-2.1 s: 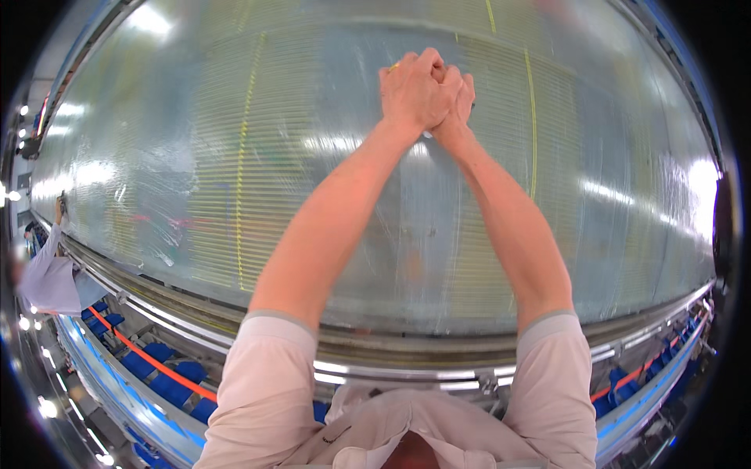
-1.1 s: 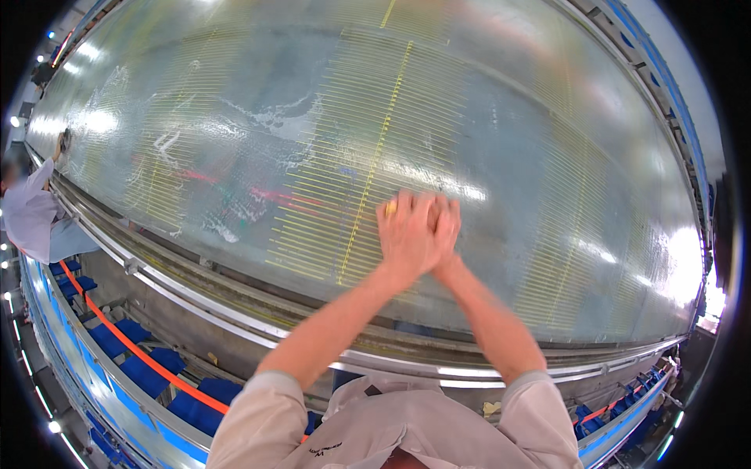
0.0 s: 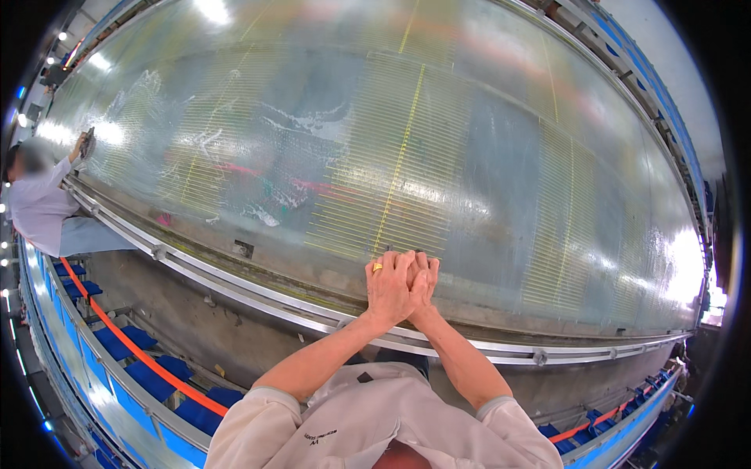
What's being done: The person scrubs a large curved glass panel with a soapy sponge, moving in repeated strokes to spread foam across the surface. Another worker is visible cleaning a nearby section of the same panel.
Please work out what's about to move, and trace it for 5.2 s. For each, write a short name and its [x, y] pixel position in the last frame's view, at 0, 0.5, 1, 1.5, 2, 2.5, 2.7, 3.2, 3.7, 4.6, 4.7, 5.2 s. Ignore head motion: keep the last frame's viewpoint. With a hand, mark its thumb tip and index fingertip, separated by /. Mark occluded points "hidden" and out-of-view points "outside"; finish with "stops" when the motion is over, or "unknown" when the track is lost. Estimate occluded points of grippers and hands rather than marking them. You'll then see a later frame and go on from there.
dark scrubbing sponge: [410, 279] [406, 127] [398, 175] [374, 259] [380, 106] [376, 266] [384, 261] [432, 90] [403, 225] [428, 90] [425, 105] [367, 262]
left hand: [423, 276]/[413, 255] [415, 113]/[405, 111] [409, 162]/[398, 157] [386, 252]/[376, 232] [386, 91]/[378, 94] [390, 263]/[381, 242] [401, 258]/[392, 235] [441, 78]/[433, 79] [415, 221]/[408, 203] [437, 79]/[429, 78] [434, 91]/[423, 92] [379, 263]/[369, 239]
right hand: [390, 271]/[395, 262] [385, 122]/[389, 115] [378, 165]/[384, 156] [355, 254]/[358, 246] [362, 110]/[366, 101] [360, 258]/[365, 247] [369, 251]/[373, 244] [413, 92]/[418, 83] [387, 215]/[393, 204] [411, 86]/[416, 80] [406, 101]/[411, 93] [349, 255]/[352, 244]

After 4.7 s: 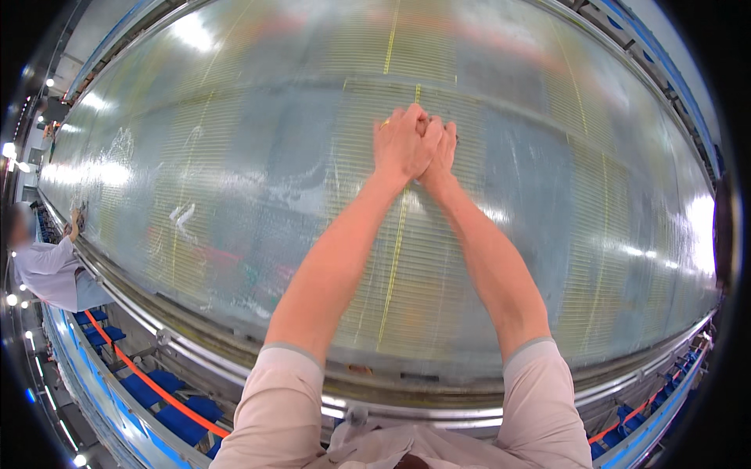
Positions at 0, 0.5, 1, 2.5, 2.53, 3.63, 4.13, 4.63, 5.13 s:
dark scrubbing sponge: [426, 141] [373, 343] [414, 130] [335, 124] [334, 125] [393, 155] [387, 249] [375, 305] [396, 105]
left hand: [435, 123]/[422, 124] [385, 348]/[373, 324] [423, 112]/[410, 108] [332, 102]/[326, 103] [333, 106]/[327, 107] [402, 139]/[392, 134] [398, 243]/[387, 228] [389, 302]/[378, 277] [404, 86]/[394, 87]
right hand: [401, 137]/[406, 127] [354, 333]/[356, 321] [394, 126]/[398, 113] [317, 129]/[320, 119] [317, 131]/[320, 121] [375, 148]/[380, 142] [372, 233]/[379, 226] [363, 290]/[368, 280] [377, 101]/[383, 97]

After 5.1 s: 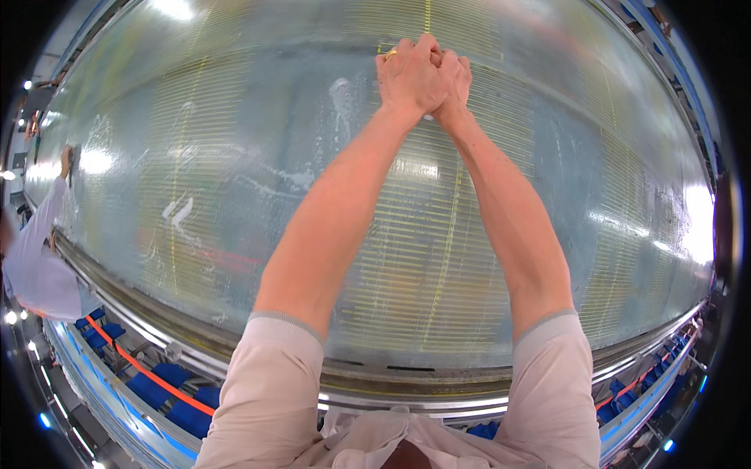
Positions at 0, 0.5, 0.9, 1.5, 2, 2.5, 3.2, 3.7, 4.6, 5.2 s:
dark scrubbing sponge: [435, 77] [363, 320] [341, 294] [307, 137] [327, 341] [261, 155] [363, 344] [366, 124] [297, 333] [227, 132]
left hand: [451, 58]/[435, 57] [374, 318]/[358, 291] [349, 289]/[332, 265] [307, 117]/[300, 116] [334, 343]/[317, 318] [251, 136]/[247, 132] [374, 346]/[358, 320] [376, 106]/[366, 98] [296, 335]/[278, 311] [216, 116]/[215, 120]
right hand: [411, 71]/[416, 66] [345, 301]/[350, 292] [322, 280]/[325, 271] [287, 133]/[290, 124] [309, 331]/[310, 321] [246, 159]/[246, 152] [344, 329]/[347, 320] [343, 119]/[349, 115] [285, 321]/[284, 300] [215, 138]/[216, 134]

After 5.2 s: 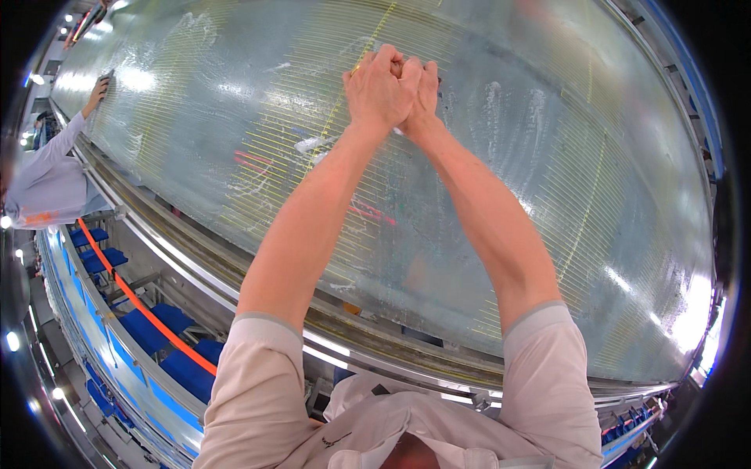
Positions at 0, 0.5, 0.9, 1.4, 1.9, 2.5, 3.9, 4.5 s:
dark scrubbing sponge: [405, 89] [431, 304] [436, 240] [414, 112] [393, 302] [395, 55] [416, 60] [336, 280]
left hand: [413, 70]/[400, 71] [447, 303]/[435, 278] [454, 234]/[440, 210] [421, 91]/[410, 90] [408, 302]/[397, 274] [402, 35]/[393, 38] [427, 39]/[416, 41] [347, 277]/[337, 248]
right hand: [379, 88]/[382, 84] [413, 286]/[418, 277] [418, 224]/[424, 220] [386, 104]/[393, 96] [379, 278]/[384, 275] [370, 56]/[375, 54] [391, 57]/[399, 52] [320, 263]/[324, 251]

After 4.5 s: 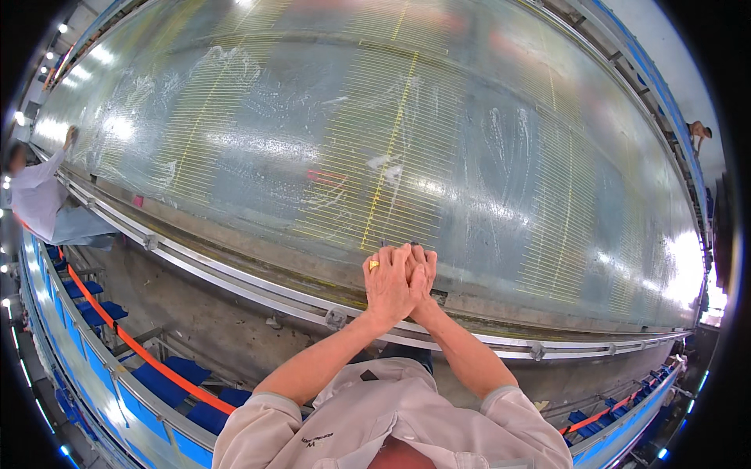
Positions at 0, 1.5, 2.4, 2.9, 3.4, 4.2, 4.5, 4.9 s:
dark scrubbing sponge: [407, 273] [417, 248] [401, 171] [361, 229] [385, 66] [323, 252] [333, 161] [350, 70]
left hand: [420, 266]/[408, 244] [432, 237]/[421, 216] [413, 157]/[402, 148] [375, 220]/[363, 197] [390, 49]/[383, 51] [333, 244]/[324, 223] [342, 147]/[334, 137] [353, 54]/[348, 57]
right hand: [386, 264]/[390, 253] [402, 237]/[408, 232] [387, 158]/[393, 148] [349, 217]/[350, 208] [368, 66]/[372, 62] [308, 243]/[311, 232] [319, 153]/[323, 145] [334, 75]/[338, 68]

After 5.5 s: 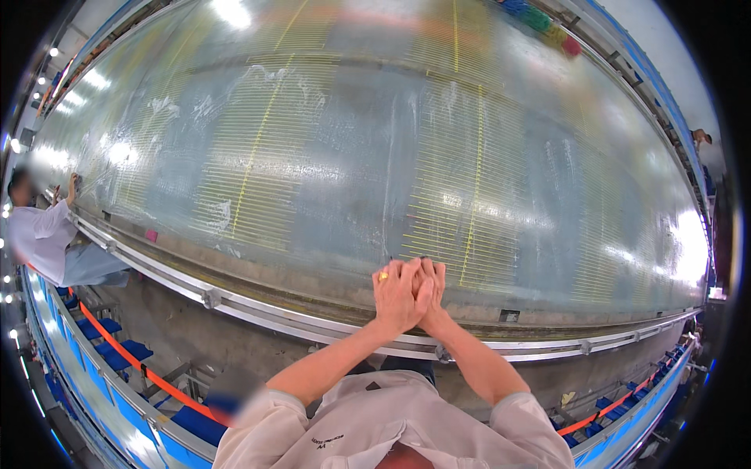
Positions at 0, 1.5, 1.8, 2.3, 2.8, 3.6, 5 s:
dark scrubbing sponge: [417, 286] [451, 265] [459, 129] [458, 196] [449, 259] [432, 242] [410, 262]
left hand: [426, 281]/[417, 259] [467, 255]/[457, 235] [468, 116]/[459, 115] [472, 184]/[463, 173] [465, 249]/[456, 232] [448, 226]/[437, 215] [420, 253]/[408, 236]
right hand: [394, 277]/[398, 266] [434, 254]/[438, 248] [441, 123]/[444, 120] [440, 185]/[446, 181] [430, 249]/[434, 245] [415, 231]/[420, 220] [391, 255]/[395, 245]

